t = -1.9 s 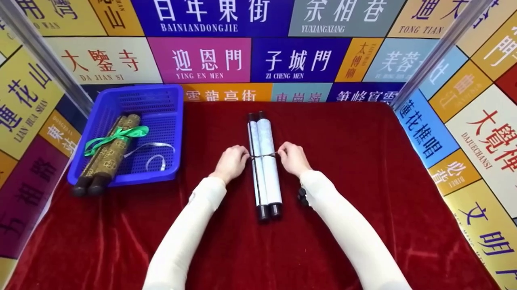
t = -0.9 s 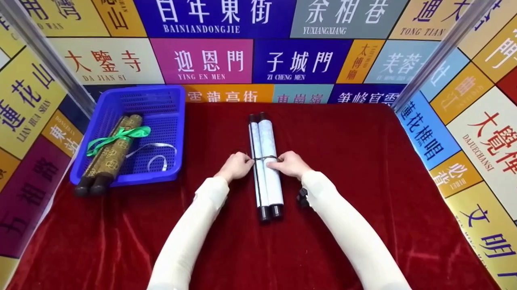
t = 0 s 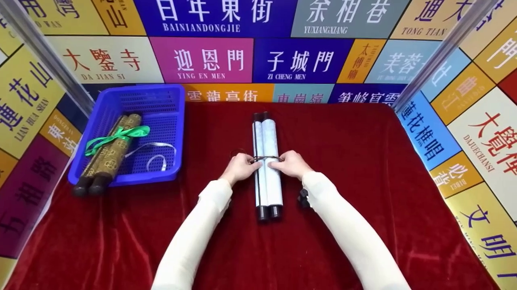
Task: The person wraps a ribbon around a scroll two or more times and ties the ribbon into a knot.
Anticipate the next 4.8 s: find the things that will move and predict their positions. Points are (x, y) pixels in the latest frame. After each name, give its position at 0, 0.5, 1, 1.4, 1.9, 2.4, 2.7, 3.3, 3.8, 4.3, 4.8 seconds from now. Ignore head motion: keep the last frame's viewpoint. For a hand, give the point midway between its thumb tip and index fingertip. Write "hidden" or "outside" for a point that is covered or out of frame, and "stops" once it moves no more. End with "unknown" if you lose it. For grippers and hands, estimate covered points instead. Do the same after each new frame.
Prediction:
pale blue scroll with black ends: (267, 165) (267, 165) (267, 165) (267, 165) (267, 165) (267, 165) (266, 166) (263, 153) stops
thin dark brown ribbon: (267, 157) (266, 156) (266, 157) (265, 157) (265, 158) (266, 156) (266, 156) (262, 144) stops
left hand: (264, 161) (259, 154) (255, 159) (253, 156) (252, 160) (260, 162) (263, 165) (261, 155) (256, 148) (252, 145) (260, 153)
right hand: (280, 163) (283, 154) (285, 157) (287, 155) (287, 158) (288, 154) (280, 168) (272, 160) (283, 144) (287, 147) (276, 165)

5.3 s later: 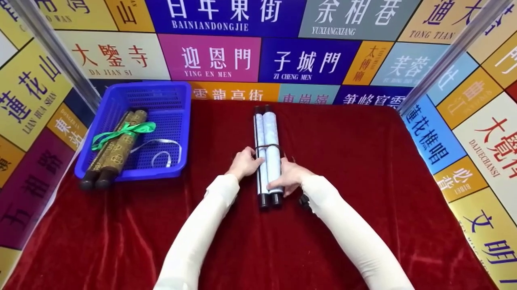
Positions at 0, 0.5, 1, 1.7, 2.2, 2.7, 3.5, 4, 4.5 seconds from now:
right hand: (277, 173) (279, 175) (278, 173) (278, 172) (278, 173) (278, 173) (278, 174) (276, 170) (290, 143)

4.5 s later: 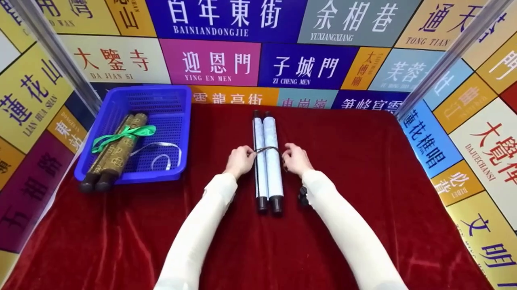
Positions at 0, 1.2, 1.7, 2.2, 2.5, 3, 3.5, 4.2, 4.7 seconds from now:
pale blue scroll with black ends: (267, 159) (267, 159) (267, 159) (267, 159) (268, 159) (263, 149) (260, 155) (243, 164) (241, 164)
thin dark brown ribbon: (267, 148) (267, 149) (267, 150) (266, 150) (266, 150) (263, 142) (260, 146) (248, 155) (246, 153)
left hand: (260, 150) (255, 143) (250, 146) (244, 145) (245, 148) (250, 146) (245, 136) stops
right hand: (289, 147) (291, 141) (295, 145) (272, 164) (271, 164) (268, 156) (265, 162) (248, 170) (251, 166)

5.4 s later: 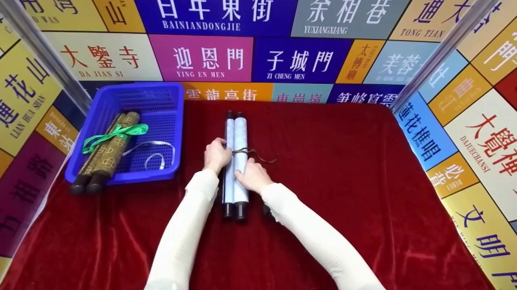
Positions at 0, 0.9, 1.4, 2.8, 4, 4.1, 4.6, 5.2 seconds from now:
left hand: (232, 142) (250, 142) (253, 143) (220, 130) (255, 142) (255, 142) (249, 141) (253, 147)
right hand: (248, 164) (259, 150) (259, 151) (297, 132) (252, 124) (254, 129) (251, 147) (253, 150)

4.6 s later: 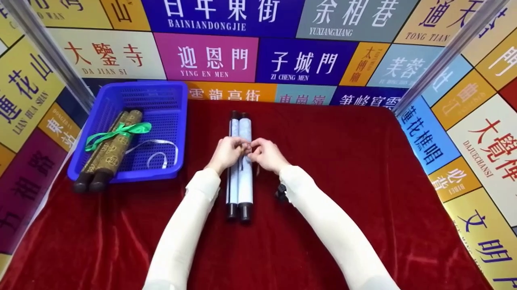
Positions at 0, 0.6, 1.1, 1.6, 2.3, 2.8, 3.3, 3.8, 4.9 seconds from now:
left hand: (253, 141) (256, 148) (252, 142) (229, 140) (241, 136) (236, 147) (233, 147) (235, 147) (250, 141)
right hand: (254, 148) (256, 151) (250, 143) (269, 142) (260, 142) (258, 150) (261, 150) (261, 150) (252, 143)

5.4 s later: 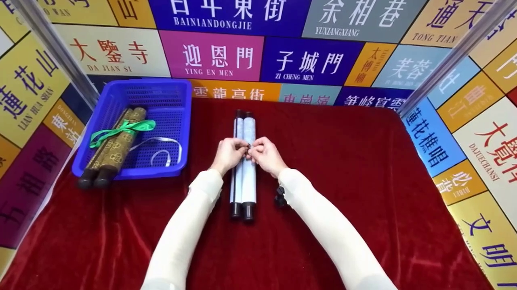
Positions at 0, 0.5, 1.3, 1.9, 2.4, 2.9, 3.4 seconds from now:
left hand: (253, 143) (251, 143) (254, 145) (254, 144) (255, 144) (252, 147) (240, 149)
right hand: (256, 145) (254, 146) (255, 150) (256, 146) (255, 146) (256, 146) (267, 150)

